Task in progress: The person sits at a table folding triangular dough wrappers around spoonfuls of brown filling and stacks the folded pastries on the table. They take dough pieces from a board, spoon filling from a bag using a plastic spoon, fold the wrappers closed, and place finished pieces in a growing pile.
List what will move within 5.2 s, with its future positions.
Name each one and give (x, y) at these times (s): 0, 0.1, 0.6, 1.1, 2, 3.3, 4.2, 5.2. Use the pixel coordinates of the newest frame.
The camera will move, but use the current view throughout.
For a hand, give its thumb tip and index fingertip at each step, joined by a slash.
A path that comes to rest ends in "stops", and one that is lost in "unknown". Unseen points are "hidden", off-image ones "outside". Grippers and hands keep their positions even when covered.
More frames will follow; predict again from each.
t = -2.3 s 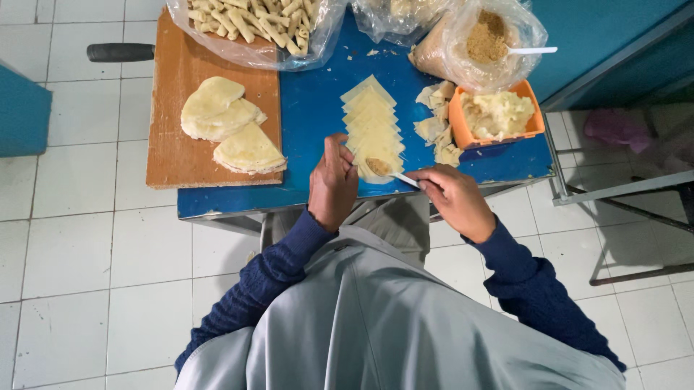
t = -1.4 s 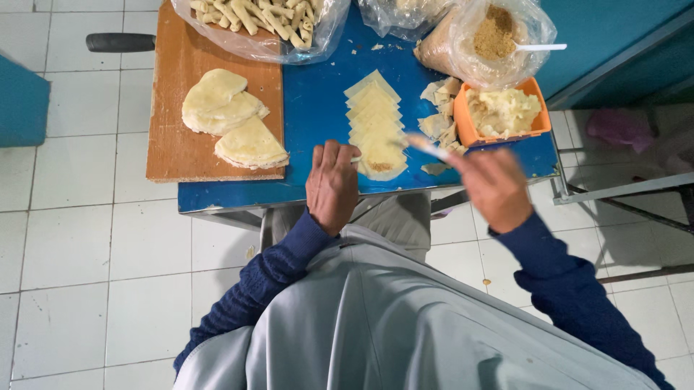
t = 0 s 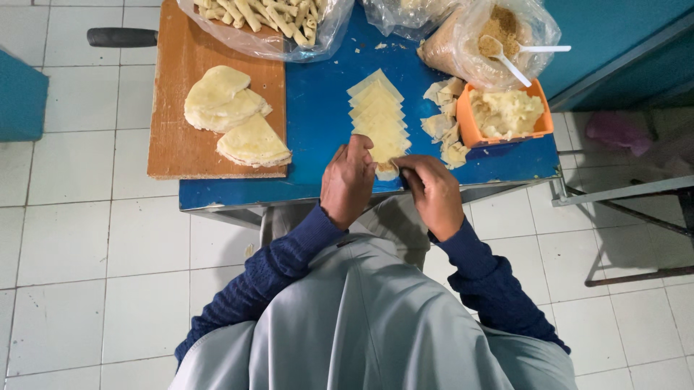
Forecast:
thin triangular dough wrapper: (385, 161) (385, 161) (384, 159) (385, 159) (382, 159) (374, 131) hidden hidden
left hand: (369, 162)/(369, 145) (374, 164)/(371, 147) (366, 168)/(368, 148) (382, 182)/(380, 158) (377, 161)/(374, 158) (375, 192)/(381, 164) (352, 173)/(357, 161) (441, 163)/(431, 169)
right hand: (406, 170)/(399, 161) (403, 174)/(397, 163) (399, 169)/(397, 163) (398, 164)/(397, 159) (386, 165)/(388, 156) (378, 133)/(369, 87) (457, 164)/(453, 150) (460, 162)/(462, 160)

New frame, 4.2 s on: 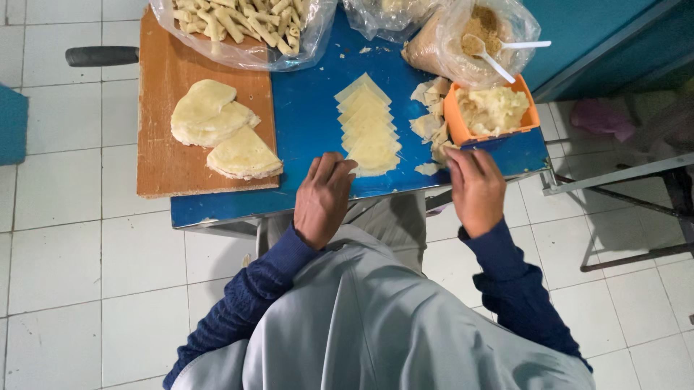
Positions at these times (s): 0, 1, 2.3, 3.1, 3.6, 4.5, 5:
torn dough scrap: (442, 154) (444, 162) (495, 146) (402, 157) hidden hidden hidden
left hand: (349, 178)/(354, 166) (436, 163)/(426, 169) (449, 160)/(456, 151) (388, 155)/(393, 147) (361, 176)/(369, 147) (372, 188)/(380, 171) (360, 171)/(343, 163)
right hand: (451, 162)/(447, 149) (454, 161)/(455, 158) (520, 150)/(527, 133) (412, 159)/(421, 152) (393, 160)/(397, 148) (509, 76)/(515, 67) (505, 64)/(503, 58)

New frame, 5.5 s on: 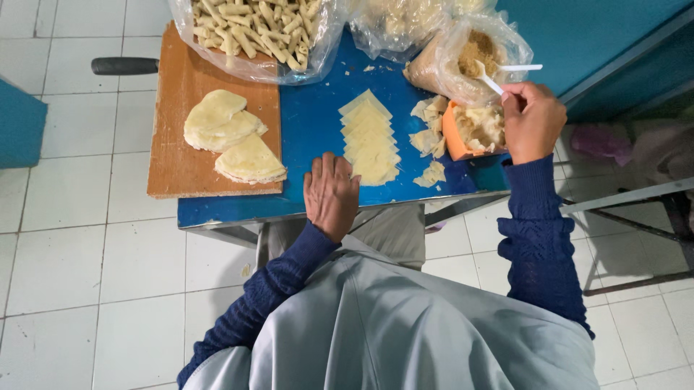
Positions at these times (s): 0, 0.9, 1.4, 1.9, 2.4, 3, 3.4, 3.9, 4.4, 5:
white plastic spoon: (490, 81) (489, 81) (485, 85) (473, 102) (392, 169) (393, 170) (420, 144) (487, 71) (482, 79) (482, 79)
left hand: (358, 179)/(347, 172) (355, 176)/(353, 166) (354, 175)/(351, 162) (355, 177)/(349, 163) (354, 177)/(348, 165) (351, 176)/(351, 160) (356, 178)/(352, 156) (356, 172)/(356, 150) (358, 176)/(356, 147) (375, 191)/(367, 163)
right hand: (508, 94)/(508, 85) (511, 93)/(508, 85) (500, 89)/(499, 83) (497, 119)/(494, 110) (424, 174)/(420, 168) (430, 173)/(424, 167) (455, 156)/(452, 151) (492, 99)/(492, 82) (400, 171)/(404, 169) (390, 177)/(389, 172)

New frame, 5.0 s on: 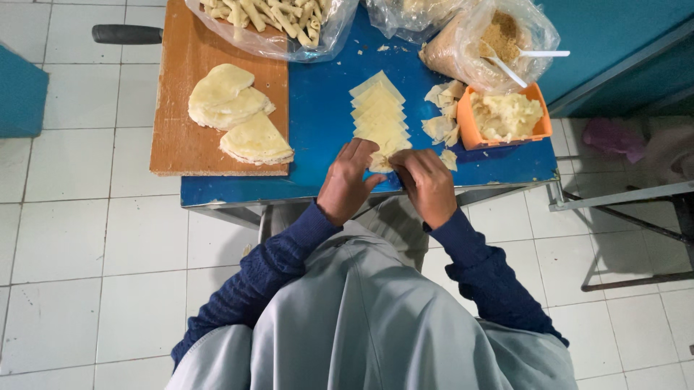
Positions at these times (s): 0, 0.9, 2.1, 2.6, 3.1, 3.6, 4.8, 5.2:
white plastic spoon: (502, 65) (502, 65) (502, 65) (502, 65) (500, 64) (499, 63) (425, 129) (404, 147)
thin triangular dough wrapper: (384, 156) (383, 150) (378, 129) (376, 124) hidden hidden hidden hidden
left hand: (382, 179)/(376, 149) (382, 159)/(378, 151) (372, 177)/(379, 155) (384, 183)/(387, 155) (383, 183)/(388, 157) (367, 154)/(350, 142) (367, 148)/(360, 143) (361, 147)/(357, 132)
right hand: (399, 165)/(398, 159) (386, 157)/(390, 150) (404, 130)/(377, 104) (384, 126)/(373, 92) outside (505, 79)/(512, 68) (453, 146)/(446, 136) (431, 159)/(426, 151)

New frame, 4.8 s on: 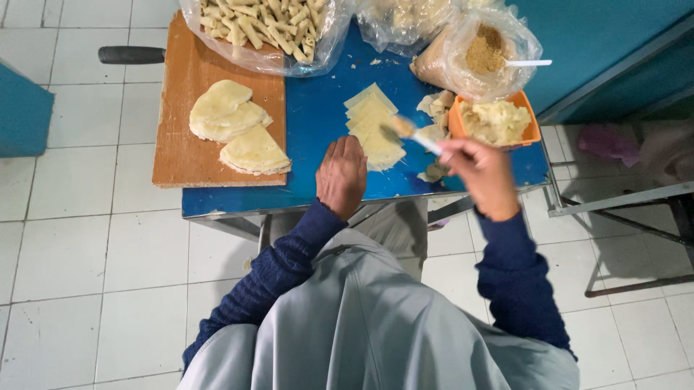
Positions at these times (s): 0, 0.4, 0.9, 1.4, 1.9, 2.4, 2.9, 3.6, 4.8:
white plastic spoon: (419, 138) (399, 155) (399, 153) (428, 133) (490, 70) stops
left hand: (363, 157)/(356, 152) (358, 157)/(354, 142) (367, 157)/(360, 134) (374, 164)/(368, 137) (369, 162)/(369, 143) (367, 152)/(366, 141) (366, 154)/(368, 144) stops
right hand: (446, 153)/(440, 144) (426, 166)/(420, 158) (433, 159)/(423, 153) (456, 149)/(454, 141) (481, 114)/(480, 98) (402, 174)/(400, 157) (408, 161)/(408, 147) (394, 156)/(391, 149) (382, 162)/(382, 150)

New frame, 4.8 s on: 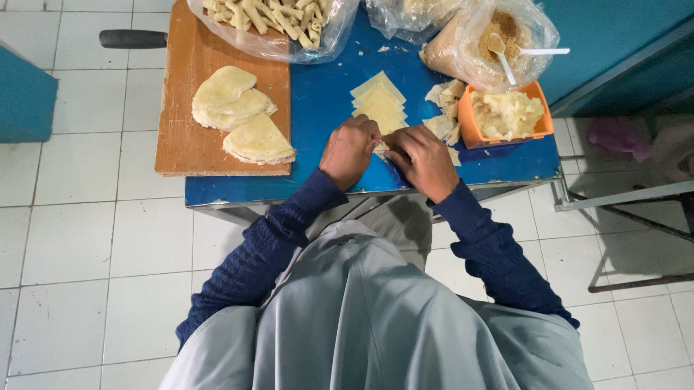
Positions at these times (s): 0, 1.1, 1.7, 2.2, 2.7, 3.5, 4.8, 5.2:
white plastic spoon: (503, 60) (503, 60) (503, 60) (503, 60) (503, 60) (502, 57) (420, 141) (404, 145)
thin triangular dough wrapper: (382, 143) (382, 137) (374, 123) (374, 119) hidden hidden hidden hidden
left hand: (379, 140)/(376, 137) (379, 141)/(375, 138) (377, 171)/(382, 145) (383, 175)/(386, 146) (385, 177)/(393, 153) (366, 146)/(356, 138) (368, 142)/(360, 131) (367, 141)/(365, 122)
right hand: (388, 153)/(388, 141) (392, 142)/(388, 134) (400, 127)/(373, 98) (380, 121)/(369, 80) outside (510, 74)/(517, 61) (448, 161)/(441, 153) (436, 160)/(430, 152)

